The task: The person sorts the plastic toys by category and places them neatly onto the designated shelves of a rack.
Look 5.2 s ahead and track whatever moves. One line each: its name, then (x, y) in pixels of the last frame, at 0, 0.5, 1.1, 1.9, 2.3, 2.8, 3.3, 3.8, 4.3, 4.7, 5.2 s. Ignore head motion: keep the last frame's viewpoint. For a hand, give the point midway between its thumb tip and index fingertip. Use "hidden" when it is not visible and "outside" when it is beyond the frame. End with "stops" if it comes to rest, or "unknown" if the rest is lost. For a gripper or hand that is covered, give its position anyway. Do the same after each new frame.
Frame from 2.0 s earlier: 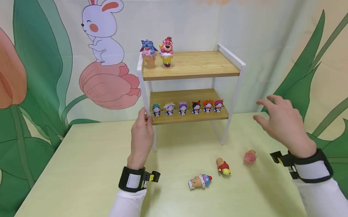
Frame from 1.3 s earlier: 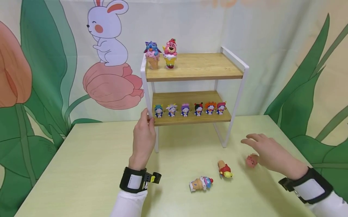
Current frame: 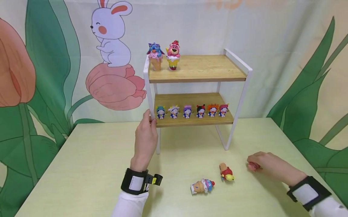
pink pig ice cream toy: (253, 166) (251, 165) (242, 156) (229, 141) (227, 133) (222, 120) (216, 90) (202, 62) (192, 58) (190, 57) (188, 55)
right hand: (241, 161) (238, 160) (227, 154) (215, 139) (214, 130) (211, 119) (205, 92) (193, 66) (184, 62) (184, 60) (182, 59)

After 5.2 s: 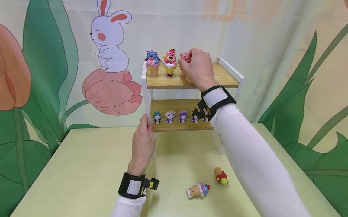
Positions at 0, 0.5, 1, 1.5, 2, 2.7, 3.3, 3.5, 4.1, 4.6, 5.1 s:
right hand: (178, 66) (178, 66) (178, 67) (182, 57) (191, 60) (210, 93) (213, 117) (212, 120) (206, 130) (196, 141) (192, 147)

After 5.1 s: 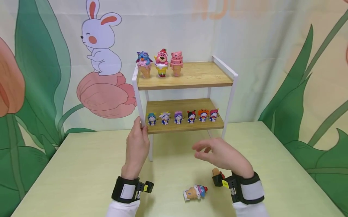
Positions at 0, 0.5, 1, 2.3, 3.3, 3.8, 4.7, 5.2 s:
blue ice cream toy with red cherry: (195, 193) (195, 193) (195, 193) (194, 193) (194, 191) (195, 184) (197, 171) (208, 157)
right hand: (188, 148) (186, 153) (182, 165) (185, 182) (192, 184) (191, 177) (192, 165) (202, 153)

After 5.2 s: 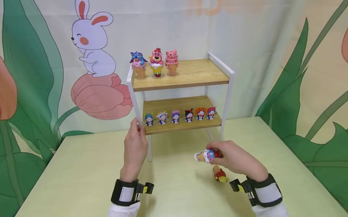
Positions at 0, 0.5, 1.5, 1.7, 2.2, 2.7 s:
blue ice cream toy with red cherry: (207, 156) (209, 152) (215, 143) (216, 136) (215, 92) hidden
right hand: (200, 152) (202, 149) (208, 140) (209, 134) (210, 96) unknown

